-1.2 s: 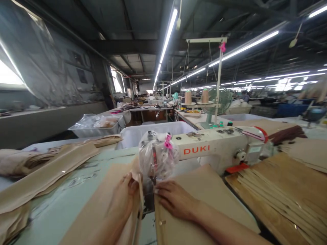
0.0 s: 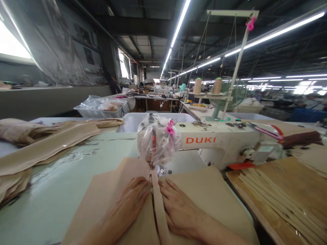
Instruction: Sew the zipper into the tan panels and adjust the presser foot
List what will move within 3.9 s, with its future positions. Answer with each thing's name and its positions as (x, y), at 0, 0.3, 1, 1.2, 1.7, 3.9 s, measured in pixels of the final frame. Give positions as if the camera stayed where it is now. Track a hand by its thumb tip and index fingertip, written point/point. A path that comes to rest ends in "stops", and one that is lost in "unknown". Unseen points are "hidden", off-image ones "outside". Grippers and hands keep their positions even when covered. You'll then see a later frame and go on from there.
tan fabric panel with zipper: (200, 208) (201, 212) (200, 211) (200, 207) (197, 187) (197, 196)
plain tan fabric panel: (112, 210) (110, 216) (109, 216) (111, 211) (121, 186) (112, 198)
left hand: (148, 189)/(150, 183) (146, 210)/(148, 188) (148, 215)/(152, 191) (149, 215)/(152, 191) (150, 198)/(153, 177) (127, 191)/(130, 184)
right hand: (160, 213)/(148, 193) (161, 211)/(148, 191) (161, 206)/(152, 195) (166, 183)/(158, 180) (159, 182)/(151, 172) (144, 203)/(142, 212)

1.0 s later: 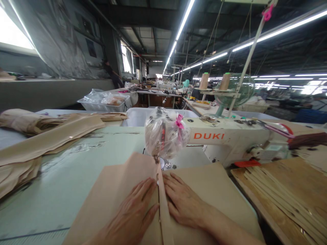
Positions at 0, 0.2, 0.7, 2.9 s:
tan fabric panel with zipper: (205, 206) (206, 201) (202, 182) (204, 191)
plain tan fabric panel: (117, 206) (119, 201) (127, 178) (121, 189)
left hand: (154, 206)/(157, 184) (155, 206)/(158, 184) (155, 191)/(159, 170) (136, 182)/(138, 176)
right hand: (167, 199)/(158, 188) (172, 177)/(163, 173) (164, 176)/(156, 166) (152, 195)/(149, 204)

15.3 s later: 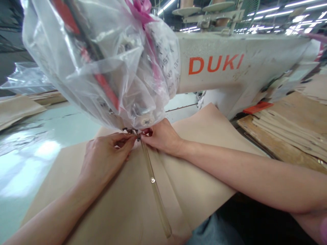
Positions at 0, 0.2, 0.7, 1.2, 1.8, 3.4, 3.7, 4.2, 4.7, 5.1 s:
tan fabric panel with zipper: (194, 165) (194, 165) (194, 165) (194, 165) (194, 165) (194, 165) (205, 159) (204, 176) (164, 177) (165, 175)
plain tan fabric panel: (96, 194) (96, 194) (96, 194) (96, 194) (96, 194) (96, 194) (95, 186) (68, 200) (14, 205) (14, 205)
right hand: (144, 135)/(144, 138) (144, 134)/(145, 138) (143, 135)/(143, 138) (145, 134)/(145, 138) (143, 135)/(142, 138) (143, 134)/(144, 135) (151, 135)/(145, 128) (123, 213)/(127, 173) (149, 156)/(151, 156) (158, 126)/(157, 130)

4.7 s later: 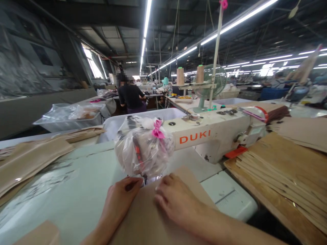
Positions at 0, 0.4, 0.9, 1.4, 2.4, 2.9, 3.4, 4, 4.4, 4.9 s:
tan fabric panel with zipper: (166, 218) (166, 216) (168, 226) stops
right hand: (155, 198)/(155, 197) (161, 167)/(160, 170) (161, 167)/(160, 169) (161, 167)/(159, 169) (158, 168)/(158, 170) (148, 177)/(149, 177) (149, 177)/(151, 179) stops

